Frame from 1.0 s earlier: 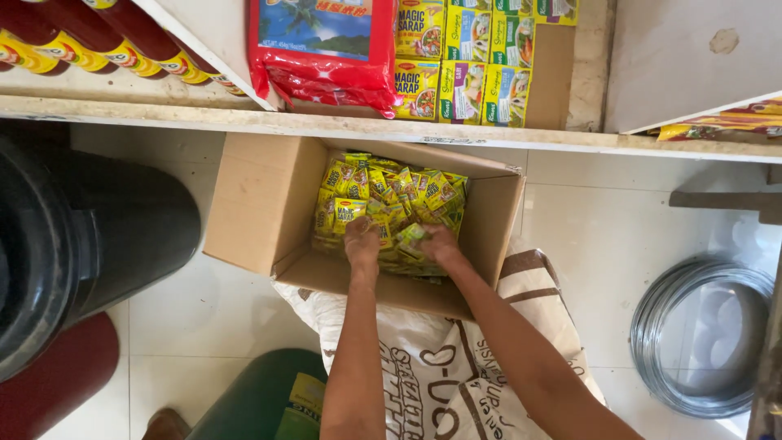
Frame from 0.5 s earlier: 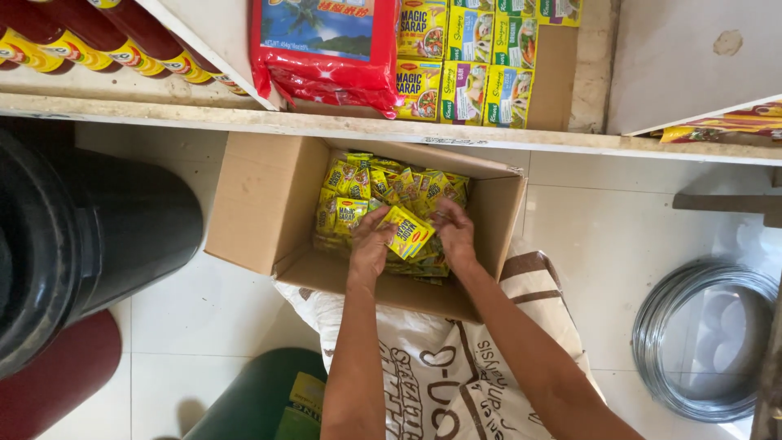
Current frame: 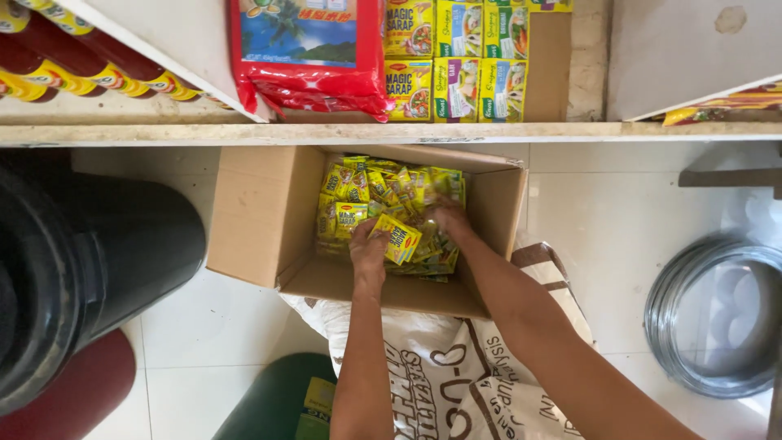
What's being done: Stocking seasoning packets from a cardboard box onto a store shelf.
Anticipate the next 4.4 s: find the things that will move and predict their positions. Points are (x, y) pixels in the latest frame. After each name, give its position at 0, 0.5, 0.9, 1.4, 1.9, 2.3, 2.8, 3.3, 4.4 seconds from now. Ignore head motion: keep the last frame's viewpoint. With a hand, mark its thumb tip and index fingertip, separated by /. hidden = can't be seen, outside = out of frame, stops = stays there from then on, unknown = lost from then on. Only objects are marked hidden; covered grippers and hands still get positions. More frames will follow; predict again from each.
yellow Magic Sarap packet: (396, 238) (379, 246) (374, 247) hidden hidden hidden hidden hidden hidden
bunch of yellow seasoning sachets: hidden (421, 189) (421, 189) (426, 188) (421, 189) (406, 191) (389, 193) stops
left hand: (387, 232)/(378, 221) (368, 235)/(361, 224) (374, 240)/(362, 223) (380, 257)/(380, 221) (384, 258)/(380, 219) (384, 256)/(380, 220) (384, 250)/(383, 225) (385, 238)/(382, 229) (394, 249)/(389, 244)
right hand: (428, 215)/(435, 190) (412, 235)/(397, 213) (405, 235)/(404, 206) (433, 215)/(432, 199) (436, 198)/(463, 180) (422, 198)/(424, 194) (399, 239)/(407, 229) (420, 236)/(418, 224) (415, 261)/(412, 250)

